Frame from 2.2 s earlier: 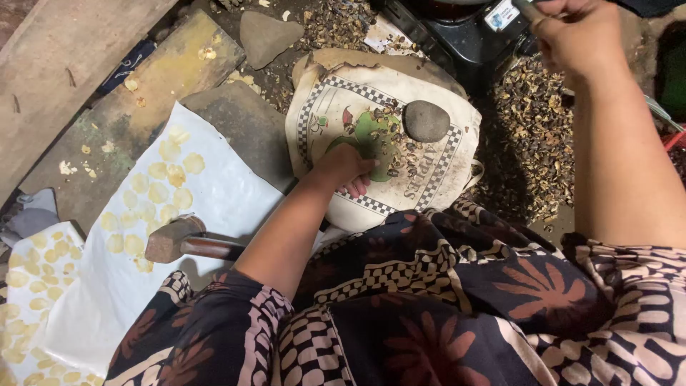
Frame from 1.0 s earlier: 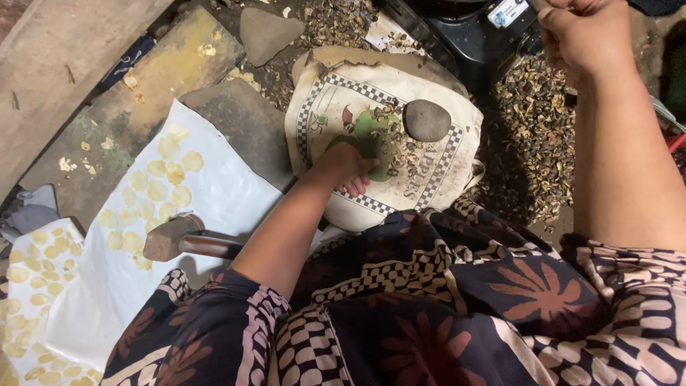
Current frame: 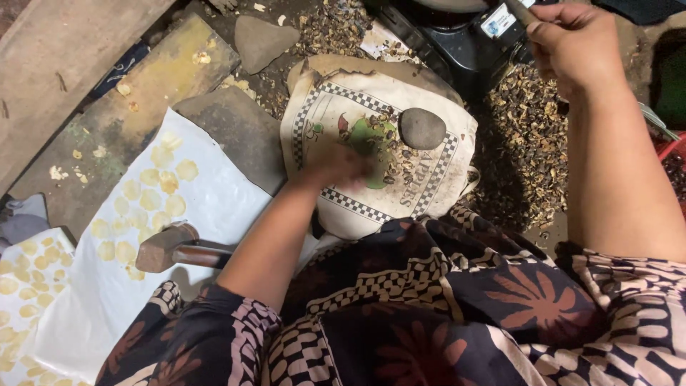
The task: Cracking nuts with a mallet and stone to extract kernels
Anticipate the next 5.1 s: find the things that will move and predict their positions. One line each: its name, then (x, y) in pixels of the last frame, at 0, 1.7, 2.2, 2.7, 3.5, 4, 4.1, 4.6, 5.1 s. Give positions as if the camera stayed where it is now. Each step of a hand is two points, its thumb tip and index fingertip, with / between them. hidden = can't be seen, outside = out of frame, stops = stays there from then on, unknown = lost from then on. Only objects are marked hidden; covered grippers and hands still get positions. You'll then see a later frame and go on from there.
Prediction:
round grey stone: (422, 129) (422, 129) (422, 129) (425, 121) (397, 140) (373, 150) (381, 144) (381, 132) (371, 138)
left hand: (370, 174)/(359, 172) (312, 109)/(321, 107) (337, 117)/(356, 120) (373, 159)/(371, 143) (359, 144)/(358, 136) (367, 151)/(360, 135) (360, 147)/(358, 135) (369, 148)/(360, 139) (352, 146)/(349, 137)

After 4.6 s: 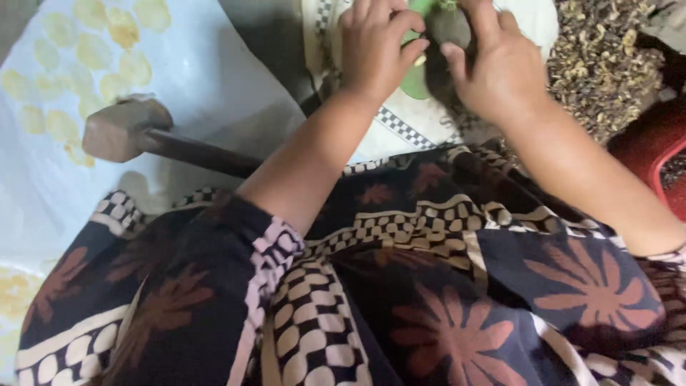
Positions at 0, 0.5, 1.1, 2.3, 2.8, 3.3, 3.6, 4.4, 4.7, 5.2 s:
round grey stone: (452, 28) (433, 36) (460, 14) (420, 34) (413, 45) (423, 18) (427, 10) outside outside outside
left hand: (418, 51)/(414, 35) (394, 43)/(396, 28) (394, 48)/(395, 35) (391, 48)/(386, 29) (383, 40)/(385, 33) (388, 52)/(381, 40) (394, 50)/(384, 39) outside outside (418, 17)/outside
right hand: (444, 59)/(458, 12) (431, 58)/(441, 21) (455, 41)/outside (419, 54)/(433, 6) (418, 56)/(429, 25) (414, 39)/outside (426, 33)/outside outside unknown

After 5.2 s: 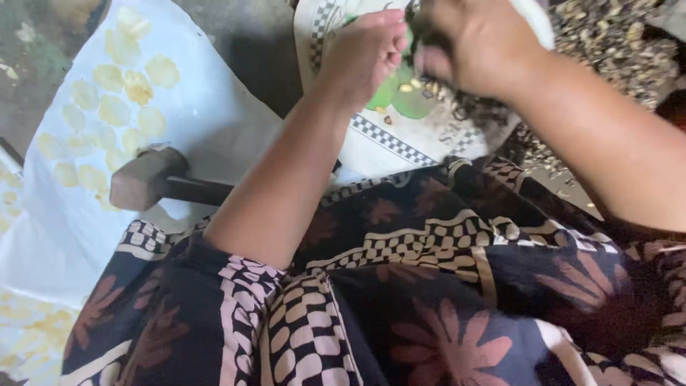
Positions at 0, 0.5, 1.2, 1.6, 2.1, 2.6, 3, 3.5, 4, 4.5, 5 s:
round grey stone: (454, 7) (498, 46) (434, 36) (462, 23) stops
handful of pale yellow kernels: hidden hidden (399, 89) (399, 89) (399, 89) (399, 89) (399, 89) hidden hidden hidden (379, 56)
left hand: (403, 40)/(403, 17) (420, 38)/(423, 38) (395, 53)/(392, 45) (413, 65)/(417, 48) (447, 202)/(457, 199) (398, 85)/(381, 89) (387, 55)/(400, 52) (403, 102)/(407, 88) (404, 43)/(391, 71) (392, 38)/(403, 48) (396, 26)/(401, 28)
right hand: (420, 60)/(422, 17) (481, 59)/(500, 28) (430, 47)/(444, 8) (507, 35)/(512, 15) (569, 83)/(587, 72) (568, 78)/(563, 73) (535, 104)/(527, 83) (602, 56)/(608, 57) (450, 102)/(440, 99) (453, 88)/(457, 103) (447, 79)/(445, 88)

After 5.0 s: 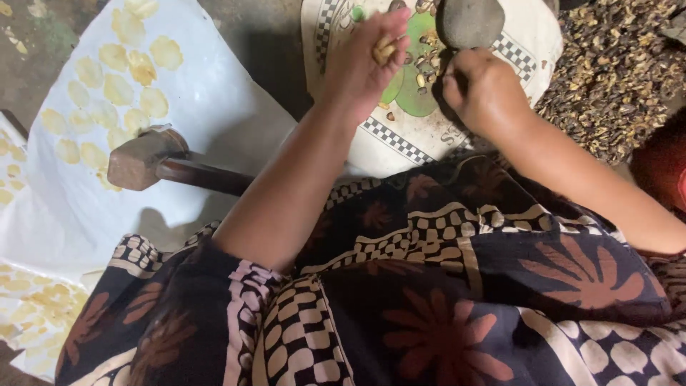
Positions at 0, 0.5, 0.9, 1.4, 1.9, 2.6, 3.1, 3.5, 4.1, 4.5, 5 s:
metal mallet with dark handle: (167, 167) (167, 167) (167, 167) (167, 167) (167, 167) (167, 167) (164, 167) (241, 100) outside outside outside
handful of pale yellow kernels: (384, 49) (387, 53) (367, 65) (368, 51) (360, 53) (368, 63) (256, 97) (185, 118) (78, 151) stops
left hand: (401, 18)/(408, 22) (378, 20)/(400, 22) (363, 16)/(379, 16) (366, 16)/(374, 21) (354, 18)/(369, 24) (376, 23)/(393, 36) unknown
right hand: (451, 76)/(449, 85) (456, 94)/(449, 95) (418, 75)/(421, 79) (402, 113)/(381, 109) (436, 72)/(434, 69) (448, 49)/(433, 34) (170, 200)/(170, 148) (231, 135)/(250, 111) outside (153, 1)/outside outside

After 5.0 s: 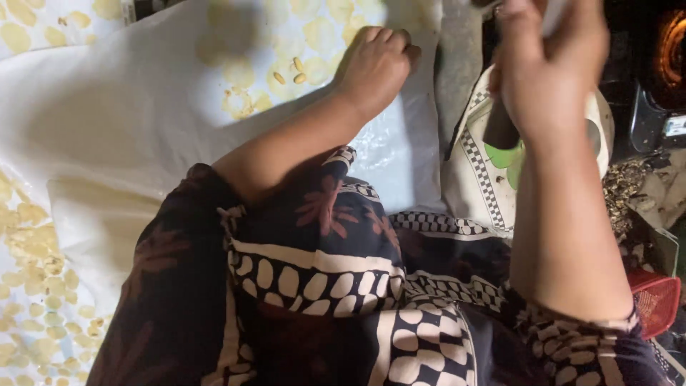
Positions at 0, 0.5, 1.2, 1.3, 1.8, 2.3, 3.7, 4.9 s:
metal mallet with dark handle: (531, 21) (460, 48) (452, 88) (426, 87) (434, 95) (411, 72) (387, 88) (417, 80)
left hand: (401, 64)/(402, 64) (344, 67)/(346, 62) (368, 78)/(378, 74) (338, 71)/(343, 56) (336, 73)/(351, 63) (337, 69)/(348, 36) (305, 81)/(308, 60) (283, 58)/(300, 44)
right hand: outside/(523, 6) (449, 54)/(469, 59) (446, 109)/(464, 105) (413, 103)/(442, 85) (421, 108)/(442, 100) (403, 96)/(429, 78) (379, 110)/(412, 82) (395, 106)/(424, 108)

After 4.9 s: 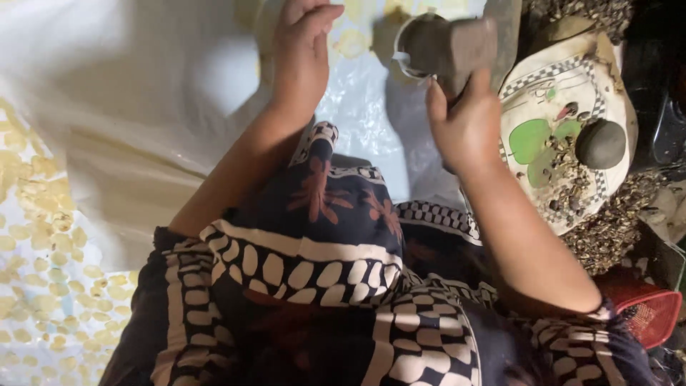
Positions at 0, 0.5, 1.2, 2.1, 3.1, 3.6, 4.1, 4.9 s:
round grey stone: (601, 145) (601, 145) (601, 145) (601, 145) (601, 145) (601, 145) (601, 145) (612, 185)
metal mallet with dark handle: (452, 64) (576, 26) (422, 40) (401, 85) stops
left hand: (322, 30)/(342, 16) (380, 49)/outside (328, 74)/(299, 7) (344, 132)/(354, 92) (584, 177)/(560, 177) (618, 134)/(611, 134) outside/(661, 110) (550, 152)/(561, 146)
right hand: (426, 90)/(455, 94) (514, 38)/(530, 39) (409, 66)/(440, 51) (595, 126)/(598, 134) outside unknown

